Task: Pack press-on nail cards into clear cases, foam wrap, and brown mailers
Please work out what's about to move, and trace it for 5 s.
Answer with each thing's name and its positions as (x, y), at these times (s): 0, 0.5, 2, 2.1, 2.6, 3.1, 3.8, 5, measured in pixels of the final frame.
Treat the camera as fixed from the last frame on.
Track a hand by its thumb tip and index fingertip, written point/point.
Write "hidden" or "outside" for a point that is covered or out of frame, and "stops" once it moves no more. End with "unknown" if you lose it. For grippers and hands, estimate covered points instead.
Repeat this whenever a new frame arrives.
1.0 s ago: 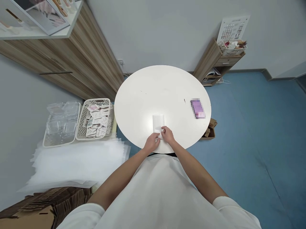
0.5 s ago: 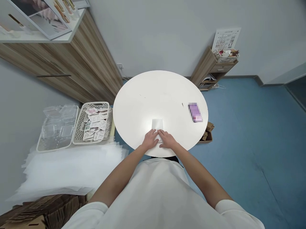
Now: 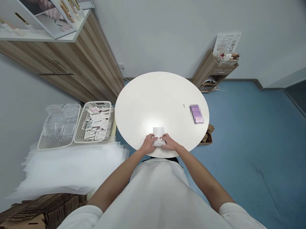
white foam-wrapped nail case: (159, 137) (159, 133) (147, 127) (141, 124) (126, 115) stops
brown cardboard mailer box: (23, 224) (23, 224) (23, 224) (23, 224) (23, 224) (23, 224) (23, 224) outside
left hand: (157, 147)/(159, 139) (155, 135)/(154, 132) (143, 132)/(142, 127) (137, 129)/(135, 125) (122, 121)/(121, 117) (122, 122)/(121, 117) (128, 150)/(126, 146) outside
right hand: (162, 148)/(161, 142) (164, 133)/(165, 129) (150, 135)/(151, 127) (143, 132)/(145, 125) (127, 124)/(130, 117) (127, 123)/(130, 116) (138, 145)/(136, 142) (19, 227)/(21, 222)

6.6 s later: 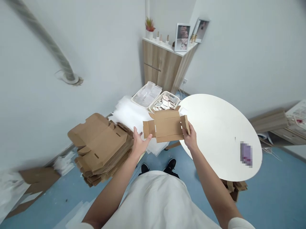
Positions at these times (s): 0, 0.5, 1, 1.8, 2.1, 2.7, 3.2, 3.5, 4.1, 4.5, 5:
brown cardboard mailer box: (167, 125) (197, 135) (199, 142) (200, 144) (200, 142) (200, 143) (200, 141) (195, 140) (193, 141) stops
left hand: (150, 136)/(135, 127) (187, 133)/(186, 132) (192, 136)/(191, 133) (198, 150)/(202, 149) (198, 147)/(200, 149) (202, 146)/(210, 137) (200, 149)/(206, 135) (191, 139)/(188, 133) (194, 140)/(191, 135) (190, 137)/(189, 136) (188, 137)/(188, 136)
right hand: (184, 129)/(185, 121) (227, 144)/(222, 141) (229, 158)/(225, 157) (227, 147)/(230, 146) (222, 142)/(223, 140) (223, 146)/(221, 142) (208, 155)/(215, 141) (205, 154)/(212, 141) (197, 154)/(205, 141) stops

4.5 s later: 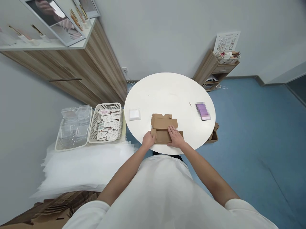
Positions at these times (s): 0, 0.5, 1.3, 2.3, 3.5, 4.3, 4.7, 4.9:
brown cardboard mailer box: (164, 129) (162, 130) (162, 129) (166, 128) (174, 123) (174, 124) (176, 122) (177, 122)
left hand: (153, 136)/(152, 135) (152, 136)/(152, 134) (159, 147)/(155, 127) (169, 143)/(160, 128) (177, 136)/(169, 122) (177, 135)/(167, 121) (158, 130)/(147, 122) (138, 123)/(130, 120)
right hand: (167, 145)/(168, 127) (167, 148)/(166, 129) (170, 143)/(174, 128) (178, 135)/(178, 133) (187, 128)/(185, 125) (186, 127)/(187, 123) (182, 123)/(182, 117) (155, 124)/(154, 120)

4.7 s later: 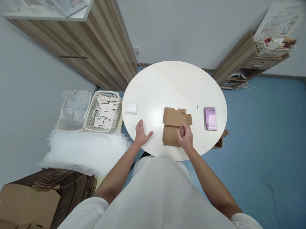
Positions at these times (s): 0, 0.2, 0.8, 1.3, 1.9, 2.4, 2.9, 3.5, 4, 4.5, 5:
white foam-wrapped nail case: (131, 108) (131, 108) (134, 110) (143, 118) (174, 132) (173, 132) (173, 132) (169, 129) (169, 129) (169, 129) hidden
brown cardboard mailer box: (175, 126) (175, 126) (175, 126) (175, 126) (175, 126) (175, 126) (175, 126) (175, 126) (169, 124) (167, 131) (165, 132)
left hand: (152, 132)/(141, 120) (132, 119)/(125, 114) (128, 113)/(129, 109) (138, 123)/(137, 117) (170, 138)/(171, 130) (171, 141)/(171, 132) (170, 137)/(171, 130) (163, 117)/(166, 120) (154, 117)/(160, 118) (153, 121)/(160, 122) (160, 134)/(159, 125)
right hand: (178, 131)/(180, 125) (148, 126)/(149, 120) (136, 112)/(138, 109) (148, 122)/(149, 119) (182, 138)/(179, 135) (180, 137)/(177, 135) (180, 136)/(178, 132) (192, 118)/(184, 120) (187, 124)/(180, 122) (187, 129)/(180, 127) (175, 136)/(179, 129)

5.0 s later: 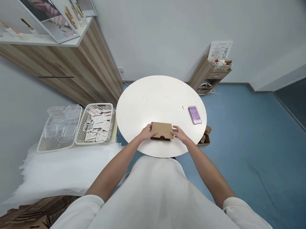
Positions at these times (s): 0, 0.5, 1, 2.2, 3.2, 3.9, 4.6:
left hand: (158, 131)/(155, 125) (154, 145)/(153, 129) (152, 138)/(152, 127) (155, 128)/(153, 124) (151, 129)/(152, 125) stops
right hand: (171, 132)/(172, 126) (167, 145)/(169, 130) (169, 141)/(168, 129) (172, 124)/(168, 126) (172, 126)/(169, 123) (171, 129)/(169, 123) (169, 130)/(169, 123)

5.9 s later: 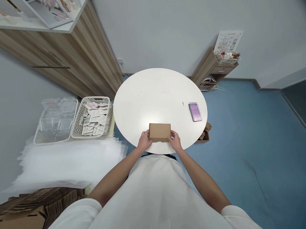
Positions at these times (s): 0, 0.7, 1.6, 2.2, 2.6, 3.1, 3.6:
brown cardboard mailer box: (160, 132) (158, 130) (163, 130) (216, 139) (239, 131) (222, 125) hidden
left hand: (150, 140)/(150, 130) (150, 138)/(149, 129) (156, 136)/(153, 131) (208, 141)/(203, 135) unknown
right hand: (168, 137)/(170, 131) (169, 139)/(169, 131) (172, 135)/(173, 132) (221, 149)/(221, 146) (238, 143)/(242, 141) (219, 141)/(220, 136) (159, 136)/(156, 134)

